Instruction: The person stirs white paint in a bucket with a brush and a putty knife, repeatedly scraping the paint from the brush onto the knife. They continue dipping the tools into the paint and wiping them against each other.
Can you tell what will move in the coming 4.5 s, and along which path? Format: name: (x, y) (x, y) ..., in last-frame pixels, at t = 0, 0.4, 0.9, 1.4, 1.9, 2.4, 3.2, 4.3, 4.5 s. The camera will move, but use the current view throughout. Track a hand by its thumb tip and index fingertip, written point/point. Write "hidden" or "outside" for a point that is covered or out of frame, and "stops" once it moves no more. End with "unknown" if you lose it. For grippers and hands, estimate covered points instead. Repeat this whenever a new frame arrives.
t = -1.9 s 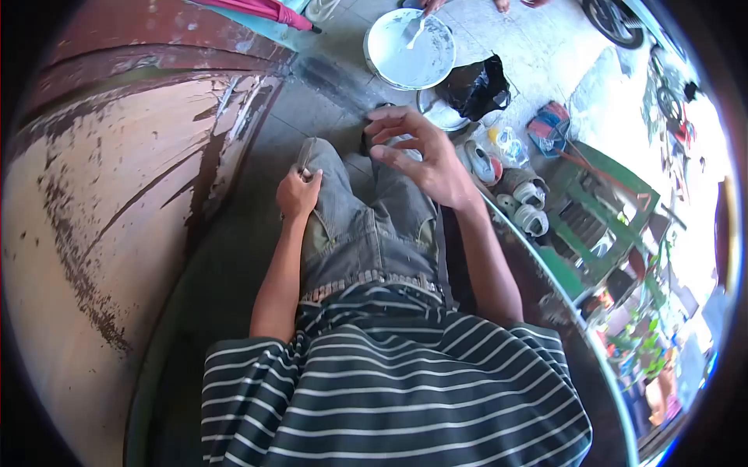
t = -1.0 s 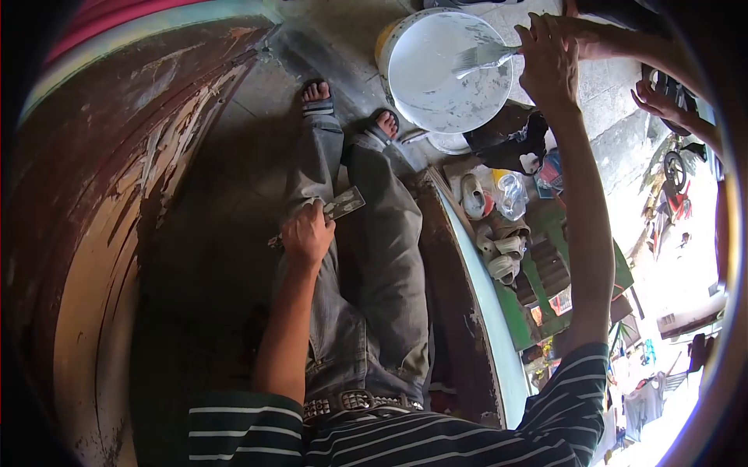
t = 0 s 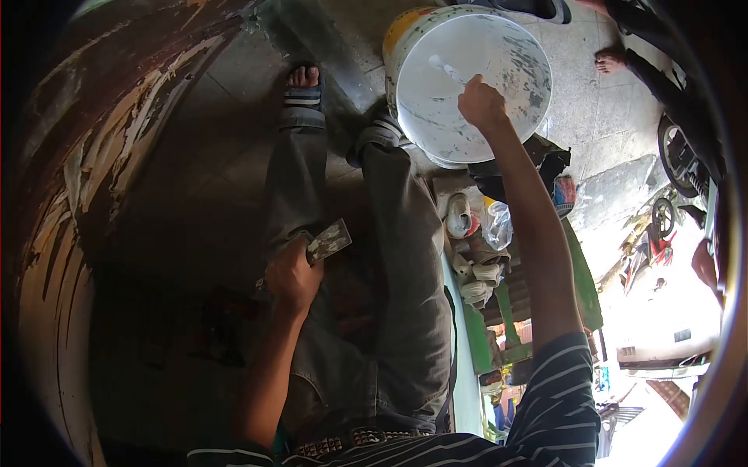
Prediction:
paint-covered brush: (451, 74) (442, 45) (434, 85) (454, 38) (439, 78) (447, 38) (435, 43) (475, 55) (452, 77)
metal putty knife: (313, 250) (315, 247) (308, 246) (308, 242) (311, 240) (309, 237) (304, 236) stops
left hand: (316, 253)/(307, 245) (317, 247)/(308, 241) (311, 241)/(304, 241) (314, 238)/(307, 236) (316, 238)/(309, 233) (320, 234)/(309, 231) (315, 232)/(305, 229) stops
right hand: (468, 93)/(479, 92) (449, 55)/(451, 54) (431, 99)/(430, 101) (457, 52)/(458, 51) (431, 96)/(432, 96) (447, 51)/(449, 49) (439, 47)/(443, 47) (473, 70)/(475, 73) (451, 94)/(451, 96)

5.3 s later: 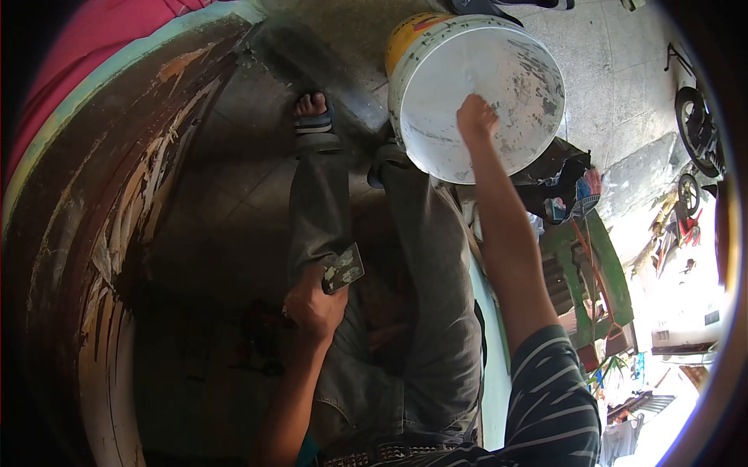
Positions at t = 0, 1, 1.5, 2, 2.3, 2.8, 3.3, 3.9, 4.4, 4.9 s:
paint-covered brush: (473, 85) (452, 97) (468, 83) (519, 146) (541, 179) (553, 202) (537, 183) (465, 74) (452, 70) (447, 88)
left hand: (339, 275)/(330, 274) (343, 276)/(330, 274) (342, 276)/(331, 274) (346, 277)/(333, 270) (345, 278)/(333, 273) (342, 279)/(332, 274) (337, 280)/(326, 275) (326, 279)/(318, 276) (323, 271)/(317, 275) (331, 274)/(322, 268)
right hand: (469, 106)/(471, 107) (457, 107)/(460, 109) (482, 110)/(481, 111) (528, 196)/(528, 192) (537, 242)/(545, 231) (543, 264)/(553, 253) (531, 248)/(541, 236) (477, 86)/(478, 90) (451, 92)/(454, 80) (450, 106)/(451, 94)

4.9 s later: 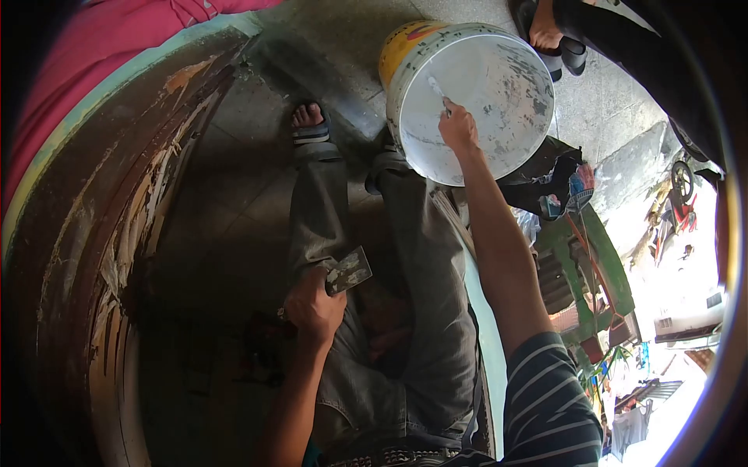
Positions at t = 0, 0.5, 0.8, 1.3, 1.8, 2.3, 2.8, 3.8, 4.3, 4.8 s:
paint-covered brush: (441, 95) (454, 78) (459, 72) (431, 99) (470, 82) (432, 95) (468, 82) (470, 96) (444, 61) (445, 105)
right hand: (444, 112)/(445, 100) (464, 92)/(461, 82) (456, 85)/(459, 75) (441, 110)/(437, 109) (466, 95)/(466, 94) (433, 97)/(432, 103) (466, 97)/(465, 98) (465, 109)/(465, 111) (450, 69)/(451, 69) (443, 118)/(444, 118)

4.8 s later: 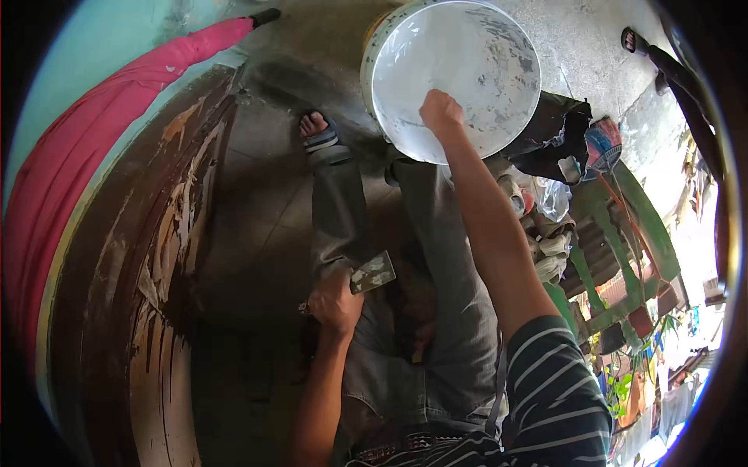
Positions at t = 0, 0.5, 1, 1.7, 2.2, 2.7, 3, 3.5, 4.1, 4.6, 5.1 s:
paint-covered brush: (431, 86) (428, 43) (429, 55) (424, 87) (457, 69) (491, 109) (512, 126) (543, 127) (551, 132) (440, 67) (428, 56)
metal putty knife: (355, 281) (418, 225) (428, 220) stops
left hand: (351, 278)/(348, 278) (413, 235)/(409, 232) (424, 230)/(422, 226) stops
right hand: (432, 100)/(434, 99) (440, 63)/(440, 50) (434, 69)/(435, 57) (434, 88)/(434, 82) (485, 92)/(486, 93) (512, 156)/(516, 151) (529, 170)/(528, 171) (553, 178)/(551, 184) (559, 183)/(554, 187) (448, 77)/(454, 66) (431, 65)/(432, 60)

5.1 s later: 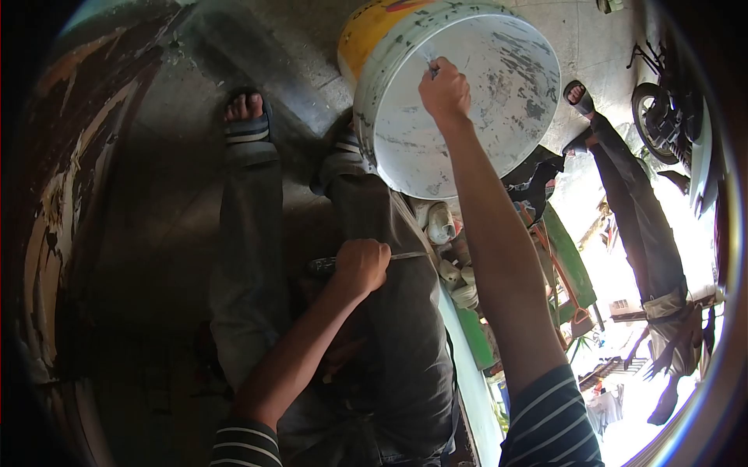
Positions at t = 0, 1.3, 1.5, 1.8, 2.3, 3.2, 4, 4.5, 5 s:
paint-covered brush: (430, 62) (436, 73) (434, 75) (461, 51) (410, 71) (491, 136) (488, 230) (497, 247) (493, 243)
right hand: (431, 74)/(432, 68) (451, 88)/(452, 88) (448, 90)/(452, 97) (467, 71)/(469, 74) (418, 83)/(419, 83) (500, 185)/(494, 187) (488, 272)/(495, 269) (495, 282)/(507, 280) (500, 281)/(516, 286)

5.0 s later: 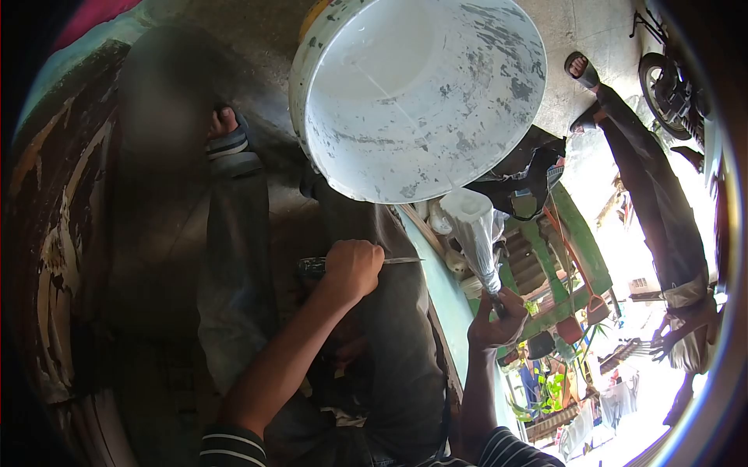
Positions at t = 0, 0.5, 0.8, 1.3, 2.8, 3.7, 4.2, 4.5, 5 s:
paint-covered brush: (478, 248) (471, 206) (426, 64) (386, 40) (415, 58) (385, 47) (375, 72) (380, 44) (374, 72)
right hand: (486, 289)/(503, 296) (479, 251)/(495, 250) (442, 84)/(455, 66) (394, 56)/(391, 41) (425, 73)/(434, 77) (390, 59)/(396, 56) (388, 81)/(398, 77) (387, 50)/(389, 46) (376, 82)/(387, 75)

